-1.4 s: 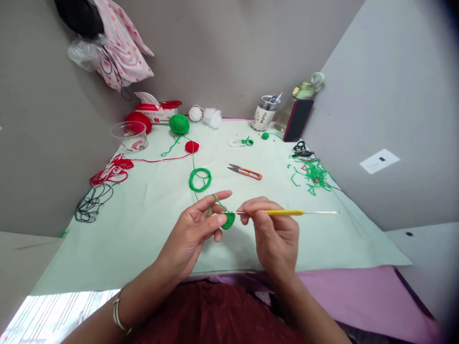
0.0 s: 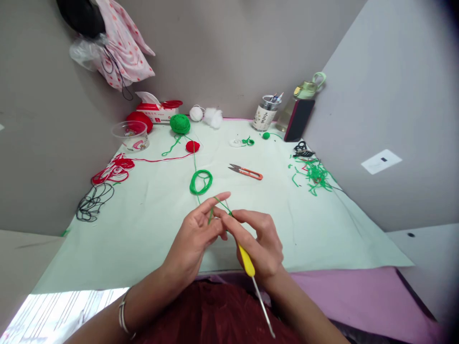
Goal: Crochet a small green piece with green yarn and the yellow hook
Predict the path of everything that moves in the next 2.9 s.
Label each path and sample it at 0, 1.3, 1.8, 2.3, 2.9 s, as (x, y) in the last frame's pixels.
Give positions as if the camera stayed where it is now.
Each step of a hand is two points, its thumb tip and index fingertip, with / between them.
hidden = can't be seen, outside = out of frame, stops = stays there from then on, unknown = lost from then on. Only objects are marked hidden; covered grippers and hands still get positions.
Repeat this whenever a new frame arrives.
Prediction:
yellow-handled crochet hook: (247, 261) (246, 252) (285, 213) (273, 201) (286, 234)
small green crochet piece: (228, 218) (222, 222) (220, 211) (227, 220) (224, 217)
left hand: (233, 215)/(231, 194) (231, 207)/(231, 194) (229, 206)/(230, 191) (228, 213)/(231, 194) (230, 217)/(228, 198)
right hand: (237, 226)/(222, 220) (235, 217)/(225, 214) (250, 207)/(240, 206) (258, 200)/(246, 206) (246, 224)/(233, 221)

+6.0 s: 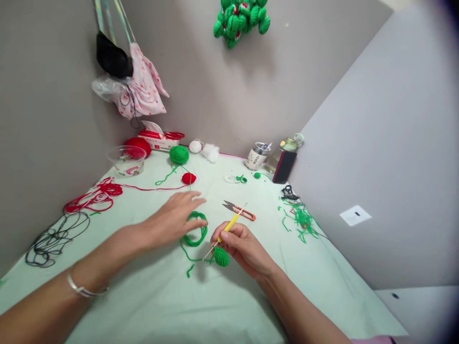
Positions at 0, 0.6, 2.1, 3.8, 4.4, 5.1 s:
yellow-handled crochet hook: (229, 226) (241, 236) (271, 275) (197, 247) (259, 289) (277, 272)
small green crochet piece: (222, 256) (246, 278) (225, 297) (167, 271) (213, 297) (223, 282)
right hand: (219, 231)/(214, 241) (239, 246)/(233, 258) (241, 271)/(232, 259) (194, 317)/(178, 340) (237, 278)/(216, 270) (246, 263)/(237, 264)

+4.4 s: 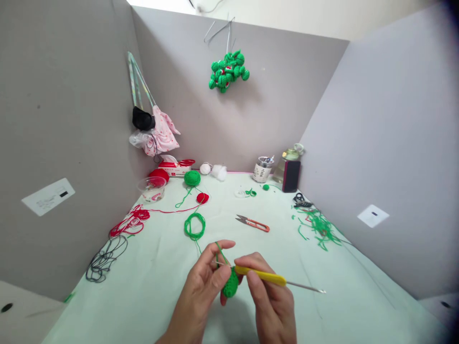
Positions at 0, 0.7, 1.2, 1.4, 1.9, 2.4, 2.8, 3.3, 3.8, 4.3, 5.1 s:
yellow-handled crochet hook: (265, 276) (277, 261) (276, 265) (270, 257) (281, 275) (279, 266) (286, 282) (275, 257) (290, 285) (279, 294) (280, 304)
small green crochet piece: (230, 283) (237, 272) (231, 270) (227, 268) (224, 268) (233, 272) (230, 267) (231, 273) (229, 268) (235, 273) (227, 271)
left hand: (230, 257)/(232, 244) (239, 273)/(232, 232) (234, 268)/(232, 237) (230, 263)/(228, 239) (231, 266)/(227, 244) (236, 266)/(237, 245) (236, 262)/(240, 249) (234, 267)/(233, 248) (235, 265)/(236, 246) (237, 264)/(241, 251) (234, 270)/(229, 249)
right hand: (248, 269)/(231, 265) (253, 257)/(246, 258) (248, 260)/(242, 258) (252, 253)/(244, 257) (250, 270)/(237, 271) (256, 263)/(244, 266) (252, 268)/(242, 265) (259, 256)/(247, 264) (253, 269)/(241, 267) (249, 271)/(239, 269) (247, 282)/(235, 279)

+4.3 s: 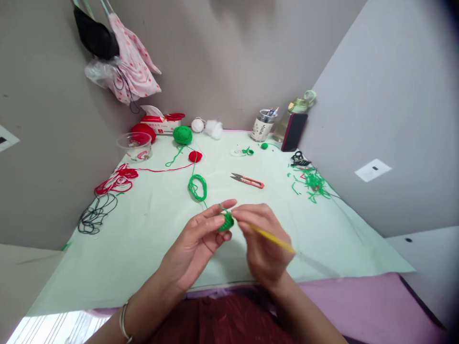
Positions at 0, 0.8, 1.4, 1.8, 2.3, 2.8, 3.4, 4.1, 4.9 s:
yellow-handled crochet hook: (274, 240) (275, 248) (276, 219) (278, 212) (275, 204) (290, 221) (279, 208) (271, 220) (249, 270)
left hand: (229, 213)/(234, 202) (226, 220)/(221, 201) (233, 218)/(229, 198) (228, 215)/(229, 200) (227, 218)/(230, 203) (229, 216)/(227, 197) (233, 221)/(232, 199) (233, 220)/(232, 200) (232, 222)/(226, 196)
right hand: (242, 220)/(230, 218) (239, 230)/(226, 228) (241, 215)/(229, 216) (249, 210)/(238, 214) (253, 207)/(240, 215) (255, 215)/(241, 218) (257, 211)/(245, 218) (243, 214)/(234, 215) (234, 229)/(217, 228)

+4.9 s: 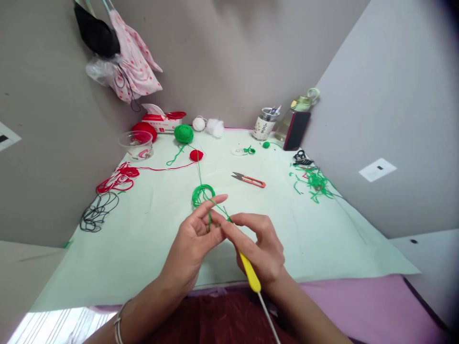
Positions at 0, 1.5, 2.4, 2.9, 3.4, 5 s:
yellow-handled crochet hook: (250, 271) (258, 259) (276, 208) (276, 215) (304, 219) (283, 221)
small green crochet piece: (229, 223) (222, 223) (222, 226) (229, 230) (213, 216) (225, 226)
left hand: (233, 222)/(227, 195) (229, 217)/(225, 195) (228, 218)/(225, 195) (231, 220)/(233, 199) (222, 210)/(225, 195) (233, 220)/(223, 190)
right hand: (234, 230)/(217, 228) (233, 230)/(218, 225) (252, 210)/(239, 215) (252, 213)/(239, 217) (266, 213)/(254, 213) (252, 217)/(240, 219)

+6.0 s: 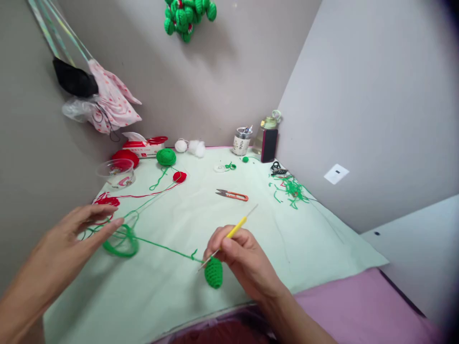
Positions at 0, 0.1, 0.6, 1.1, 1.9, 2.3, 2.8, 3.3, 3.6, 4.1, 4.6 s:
yellow-handled crochet hook: (234, 231) (223, 236) (238, 237) (252, 224) (243, 234) (250, 227) (258, 251) (260, 254) (254, 236) (243, 283) (228, 293)
small green crochet piece: (214, 272) (201, 285) (215, 286) (221, 248) (216, 253) (208, 249) (202, 247) (201, 247) (200, 246) (204, 255) (198, 245)
loose coil of green yarn: (120, 240) (153, 237) stops
left hand: (121, 214)/(116, 214) (156, 221)/(155, 219) (185, 238)/(187, 249) unknown
right hand: (220, 241)/(213, 253) (205, 248)/(199, 260) (224, 250)/(215, 262) (236, 225)/(227, 235) (219, 240)/(211, 242) (230, 228)/(221, 234) (227, 247)/(216, 242) (225, 253)/(211, 245) (227, 236)/(216, 237) (216, 253)/(202, 251) (214, 250)/(199, 249)

